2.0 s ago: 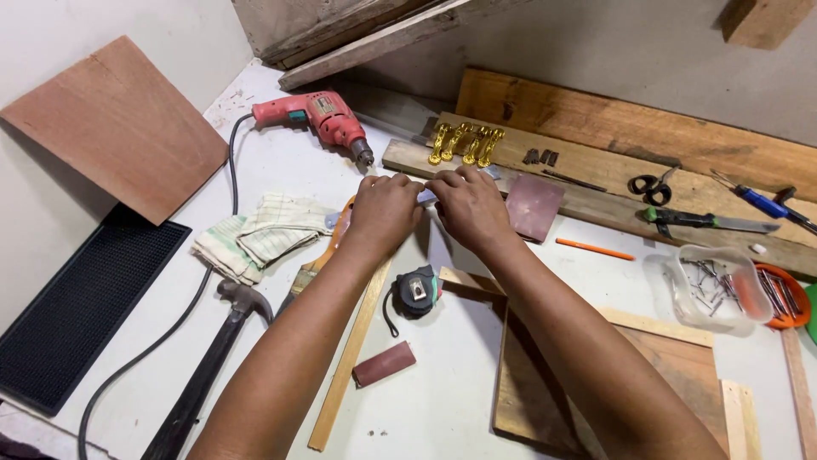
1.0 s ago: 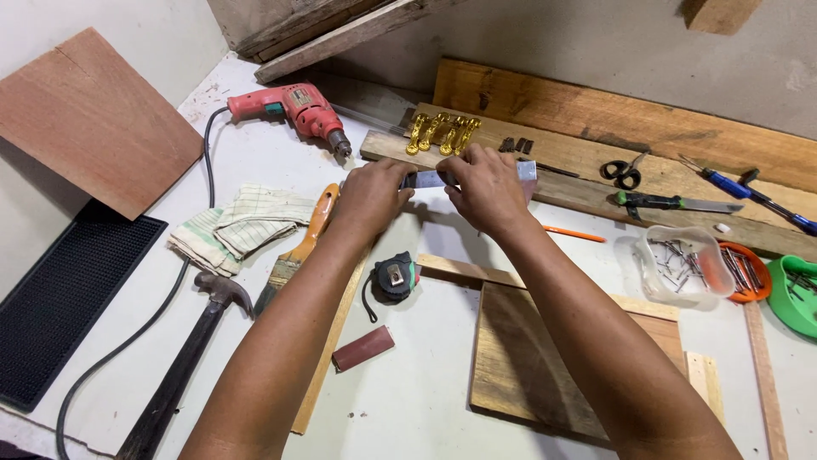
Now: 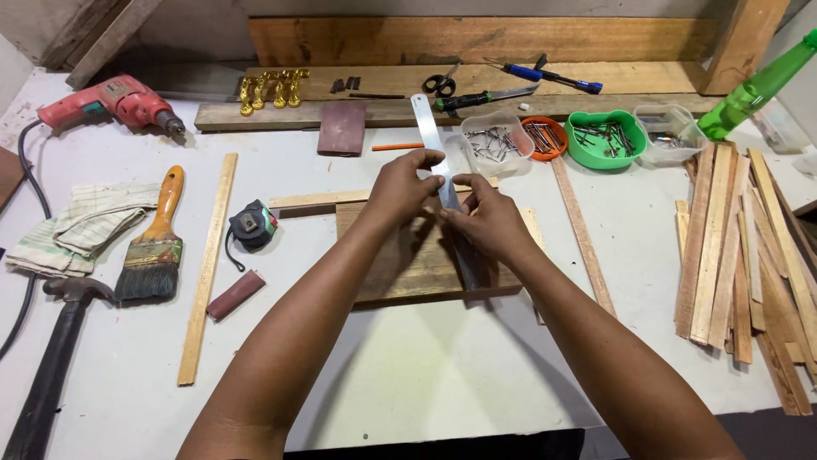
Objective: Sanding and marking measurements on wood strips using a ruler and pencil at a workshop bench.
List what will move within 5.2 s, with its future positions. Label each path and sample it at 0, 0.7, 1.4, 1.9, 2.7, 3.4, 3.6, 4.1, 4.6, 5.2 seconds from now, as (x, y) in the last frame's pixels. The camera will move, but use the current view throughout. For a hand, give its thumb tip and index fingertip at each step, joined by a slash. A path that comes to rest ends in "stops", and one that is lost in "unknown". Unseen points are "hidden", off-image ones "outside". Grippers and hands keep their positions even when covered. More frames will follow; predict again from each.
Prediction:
steel ruler: (447, 193) (453, 231) (446, 234) (448, 236) (438, 231) (438, 231) (443, 236) (449, 239) (444, 235) (442, 236)
orange pencil: (402, 146) (402, 146) (402, 146) (402, 146) (393, 138) (435, 146) (443, 210) (435, 215) (466, 153) (476, 172)
left hand: (443, 179)/(440, 155) (445, 213)/(430, 180) (444, 216)/(436, 183) (448, 220)/(441, 186) (387, 135)/(379, 137) (425, 166)/(417, 138) (438, 197)/(429, 159) (428, 203)/(430, 192) (433, 199)/(433, 169) (435, 207)/(432, 189)
right hand: (443, 214)/(456, 181) (455, 224)/(466, 209) (456, 192)/(457, 182) (457, 193)/(458, 182) (400, 134)/(405, 131) (457, 141)/(450, 138) (475, 175)/(469, 171) (441, 231)/(453, 224) (465, 180)/(470, 161) (456, 173)/(455, 174)

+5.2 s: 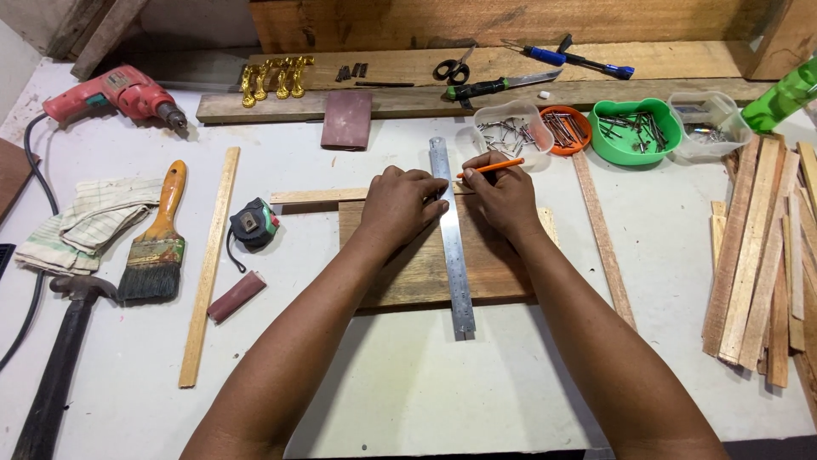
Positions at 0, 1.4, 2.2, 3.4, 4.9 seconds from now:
steel ruler: (452, 236) (452, 236) (453, 239) (395, 250) (392, 254)
orange pencil: (492, 167) (487, 166) (485, 154) (405, 185) (394, 195)
left hand: (446, 206)/(443, 186) (448, 206)/(445, 186) (445, 202)/(441, 183) (386, 213)/(379, 174) (394, 235)/(381, 197)
right hand: (469, 169)/(468, 170) (465, 172)/(466, 174) (480, 164)/(476, 170) (407, 199)/(415, 182) (402, 206)/(402, 192)

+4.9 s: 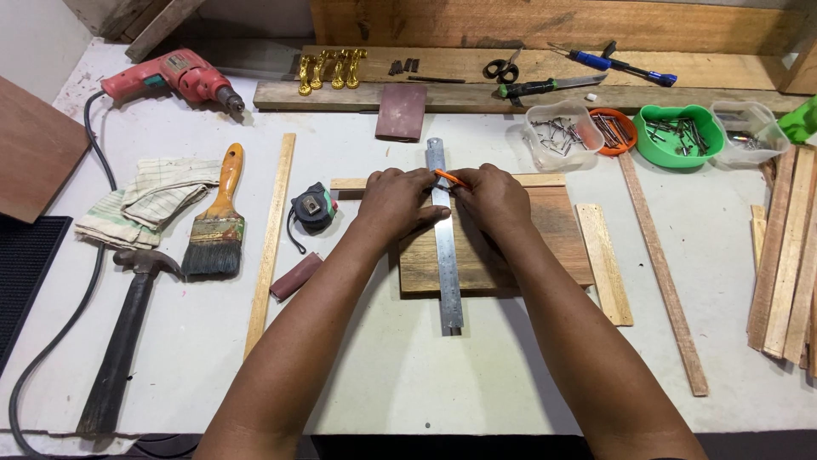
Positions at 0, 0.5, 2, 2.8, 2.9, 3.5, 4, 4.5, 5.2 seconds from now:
steel ruler: (444, 235) (446, 235) (440, 230) (450, 238) (452, 241) (440, 232) (418, 230) (416, 228) (421, 234)
orange pencil: (449, 178) (479, 159) (462, 174) (489, 191) (490, 189) (475, 184) (443, 182) stops
short pale wood strip: (448, 183) (448, 183) (446, 179) (471, 188) (473, 189) (480, 186) (496, 186) stops
left hand: (448, 216)/(435, 180) (449, 217)/(440, 173) (419, 194)/(419, 160) (451, 194)/(449, 183) (450, 191)/(446, 175) (454, 190)/(447, 174) (412, 193)/(397, 157) (414, 204)/(413, 176) (422, 210)/(418, 178)
right hand: (455, 189)/(454, 176) (470, 149)/(458, 163) (456, 188)/(455, 165) (480, 197)/(478, 178) (478, 193)/(481, 178) (461, 190)/(463, 173) (435, 191)/(434, 172) stops

